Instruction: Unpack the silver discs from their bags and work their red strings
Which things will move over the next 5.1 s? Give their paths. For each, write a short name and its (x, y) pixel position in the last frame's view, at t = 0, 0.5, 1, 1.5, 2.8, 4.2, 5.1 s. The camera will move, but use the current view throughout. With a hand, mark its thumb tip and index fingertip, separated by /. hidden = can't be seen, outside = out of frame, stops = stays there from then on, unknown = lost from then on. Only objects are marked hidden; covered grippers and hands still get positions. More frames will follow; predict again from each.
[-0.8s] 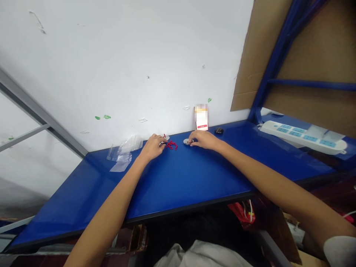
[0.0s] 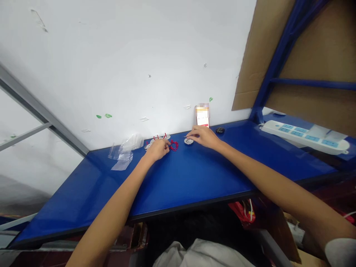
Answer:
silver disc: (188, 139) (185, 137) (178, 138) (179, 140) (178, 142) (177, 141) (181, 149)
red string: (170, 145) (170, 141) (170, 140) (175, 143) (175, 142) (180, 140) (179, 145)
left hand: (167, 149)/(171, 147) (167, 145)/(170, 144) (173, 140)/(172, 138) (176, 142)/(178, 141) (175, 145)/(176, 144) (177, 140)/(178, 140) (181, 147)/(181, 148)
right hand: (187, 137)/(186, 137) (186, 139)/(184, 138) (183, 144)/(178, 138) (180, 142)/(178, 140) (179, 144)/(174, 141) (181, 141)/(179, 141) (182, 144)/(180, 145)

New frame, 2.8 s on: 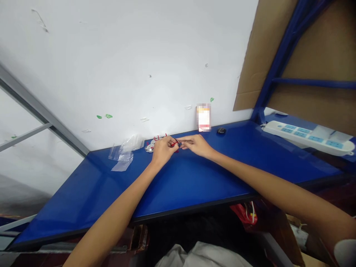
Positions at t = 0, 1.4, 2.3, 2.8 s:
silver disc: (179, 142) (178, 142) (182, 150) (152, 143)
red string: (176, 142) (181, 141) (180, 145) (150, 137)
left hand: (176, 145)/(177, 145) (178, 140)/(179, 140) (182, 148)/(182, 149) (152, 135)/(152, 135)
right hand: (180, 144)/(175, 141) (182, 141)/(180, 142) (183, 144)/(181, 145) (188, 139)/(186, 140)

